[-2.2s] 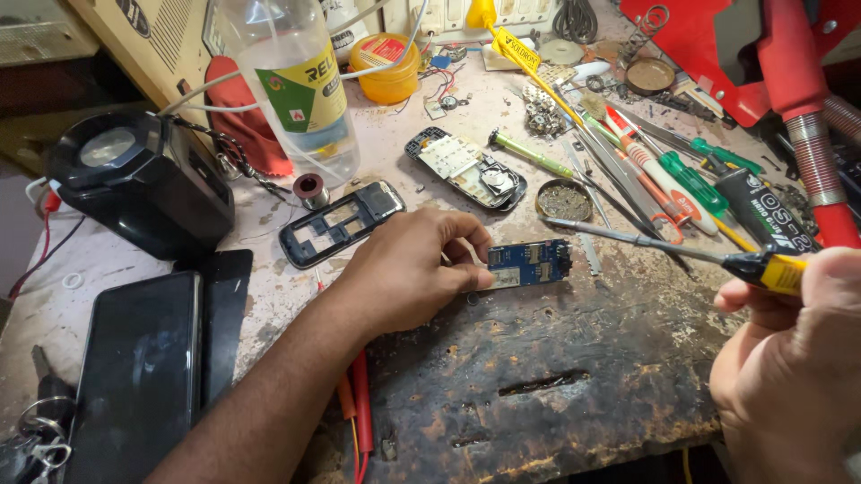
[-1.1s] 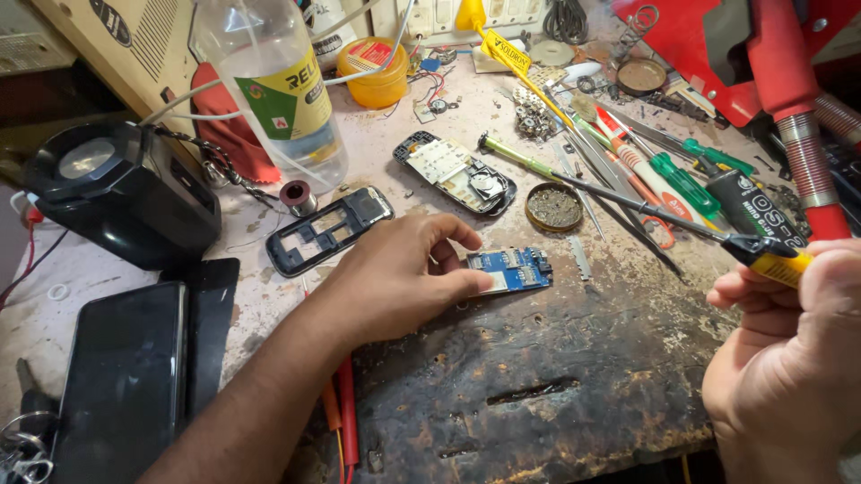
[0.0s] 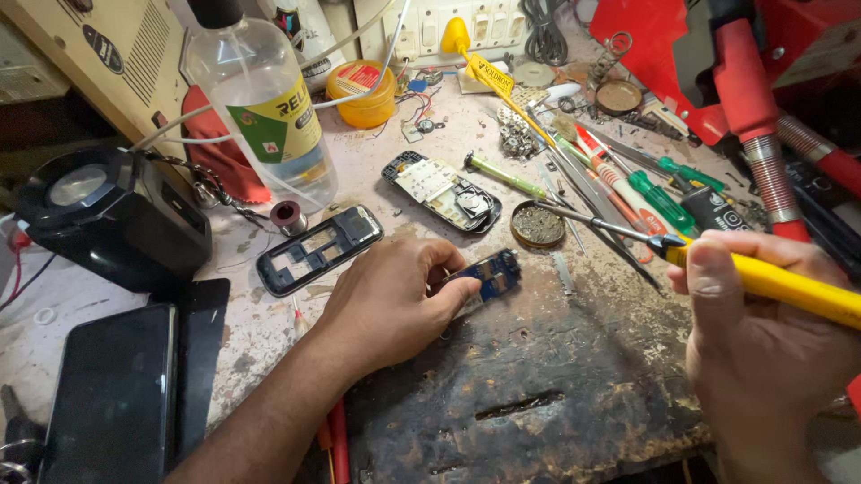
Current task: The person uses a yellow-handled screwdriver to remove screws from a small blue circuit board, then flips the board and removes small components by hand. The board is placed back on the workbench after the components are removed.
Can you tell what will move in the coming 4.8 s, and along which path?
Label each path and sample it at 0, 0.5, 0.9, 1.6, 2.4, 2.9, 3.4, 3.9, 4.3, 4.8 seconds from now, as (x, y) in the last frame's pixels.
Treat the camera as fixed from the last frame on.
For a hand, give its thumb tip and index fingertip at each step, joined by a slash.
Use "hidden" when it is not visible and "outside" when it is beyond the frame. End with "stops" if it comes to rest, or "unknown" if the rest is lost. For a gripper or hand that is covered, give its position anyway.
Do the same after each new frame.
yellow-handled soldering iron: (744, 272) (703, 258) (713, 326) (692, 358) (652, 376) (647, 376) (643, 368) (645, 372) (643, 373) (642, 380)
small blue circuit board: (482, 280) (470, 282) (469, 275) (469, 266) stops
left hand: (478, 290)/(457, 283) (486, 317)/(463, 259) (480, 306)/(466, 247) (472, 291)/(468, 236) stops
right hand: (708, 249)/(713, 254) (655, 240)/(670, 234) (734, 319)/(729, 314) (661, 348)/(699, 327) (620, 371)/(656, 333) (612, 372)/(646, 361) (607, 363)/(648, 351) (608, 376)/(631, 353) (607, 376)/(640, 354) (606, 371)/(649, 349)

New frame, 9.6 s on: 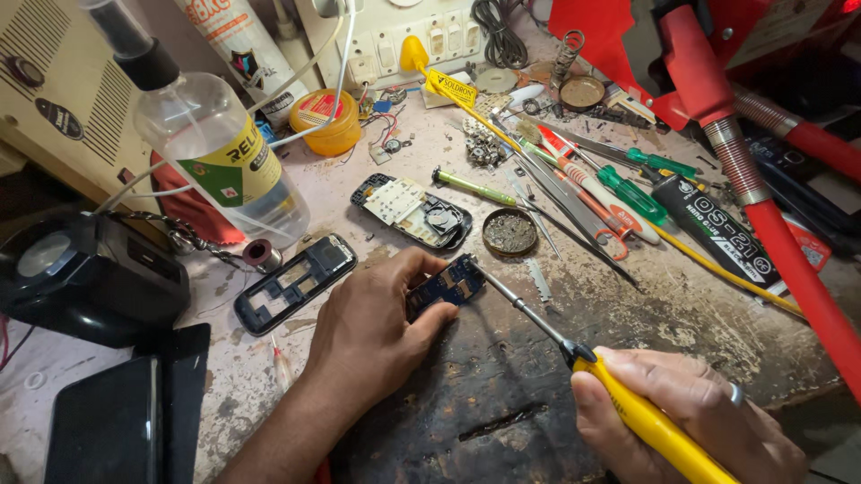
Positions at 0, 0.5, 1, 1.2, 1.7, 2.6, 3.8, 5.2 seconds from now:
yellow-handled soldering iron: (613, 394) (632, 394) (635, 392) (631, 390) (622, 392) (623, 390) (630, 391) (634, 386)
right hand: (582, 379)/(624, 358) (598, 378)/(640, 360) (605, 375)/(639, 346) (608, 374)/(644, 360) (587, 372)/(631, 352) (591, 370)/(631, 351) (603, 370)/(639, 358) (605, 363)/(641, 353)

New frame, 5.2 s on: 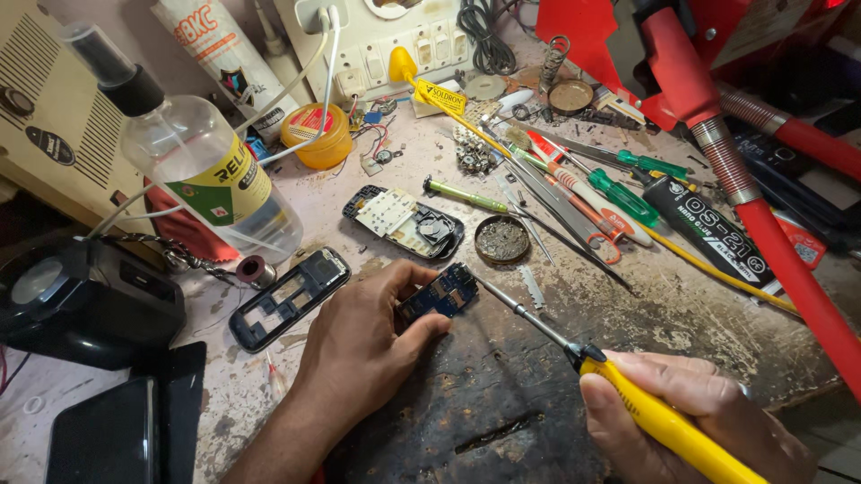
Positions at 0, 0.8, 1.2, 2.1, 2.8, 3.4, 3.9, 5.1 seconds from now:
yellow-handled soldering iron: (624, 393) (615, 394) (620, 395) (614, 400) (676, 370) (635, 36) (545, 81) (545, 81)
small blue circuit board: (439, 296) (438, 297) (438, 296) (438, 298) (439, 300) (437, 309) (445, 309) (429, 248)
left hand: (450, 327)/(432, 276) (451, 324)/(431, 277) (453, 326)/(432, 277) (451, 323)/(431, 273) (452, 325)/(440, 276) (451, 349)/(449, 289) (462, 351)/(464, 278) (419, 281)/(360, 196)
right hand: (596, 370)/(630, 358) (581, 378)/(619, 357) (592, 376)/(626, 357) (580, 378)/(619, 357) (638, 353)/(674, 336) (592, 52)/(625, 41) (544, 147)/(562, 113) (504, 289)/(484, 260)

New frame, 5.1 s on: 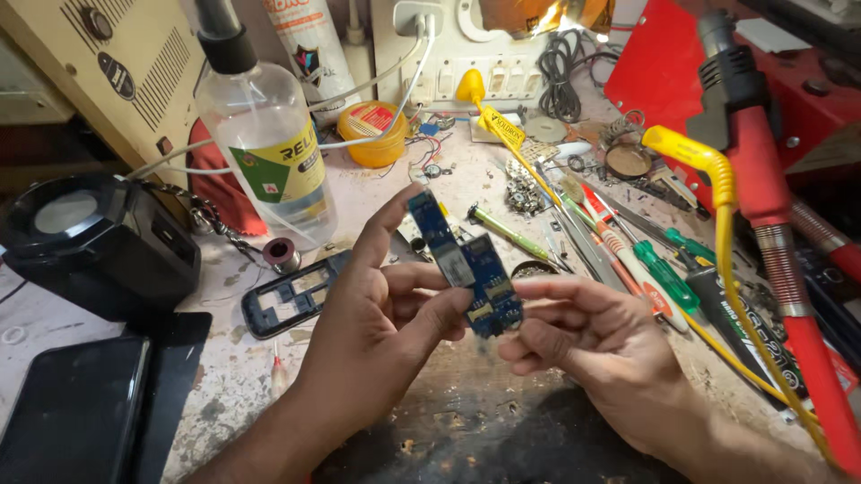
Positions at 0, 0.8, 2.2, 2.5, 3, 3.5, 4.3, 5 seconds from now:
small blue circuit board: (471, 269) (477, 292) (472, 295) (474, 295) (475, 294) (475, 296) (489, 317) (490, 341)
left hand: (461, 303)/(413, 200) (467, 314)/(454, 241) (463, 323)/(443, 200) (465, 326)/(446, 201) (468, 326)/(446, 197) (467, 323)/(447, 202) (473, 321)/(495, 258) (482, 339)/(484, 270)
right hand: (537, 328)/(520, 292) (512, 373)/(517, 283) (515, 373)/(512, 293) (518, 373)/(514, 293) (519, 373)/(516, 293) (514, 379)/(523, 274) (494, 394)/(515, 264) (522, 339)/(502, 294)

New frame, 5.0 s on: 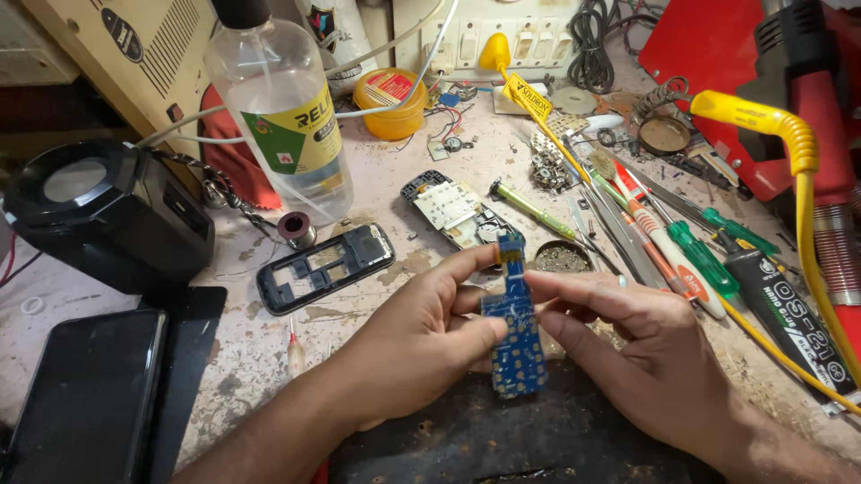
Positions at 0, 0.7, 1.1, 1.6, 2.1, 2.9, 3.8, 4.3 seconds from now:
small blue circuit board: (515, 327) (479, 342) (496, 363) (481, 341) (477, 344) (481, 343) (491, 344) (490, 341)
thin metal razor blade: (585, 329) (585, 329) (577, 333) (560, 345) (553, 360) hidden (555, 344) (548, 350)
left hand: (508, 323)/(511, 251) (480, 294)/(468, 272) (479, 373)/(508, 263) (478, 397)/(476, 303) (474, 399)/(468, 312) (470, 399)/(462, 313) (490, 412)/(473, 320) (493, 403)/(471, 324)
right hand: (550, 326)/(531, 277) (590, 292)/(599, 285) (589, 357)/(583, 331) (576, 346)/(563, 318) (567, 351)/(564, 336) (596, 365)/(584, 348) (571, 353)/(562, 326) (564, 352)/(560, 329)

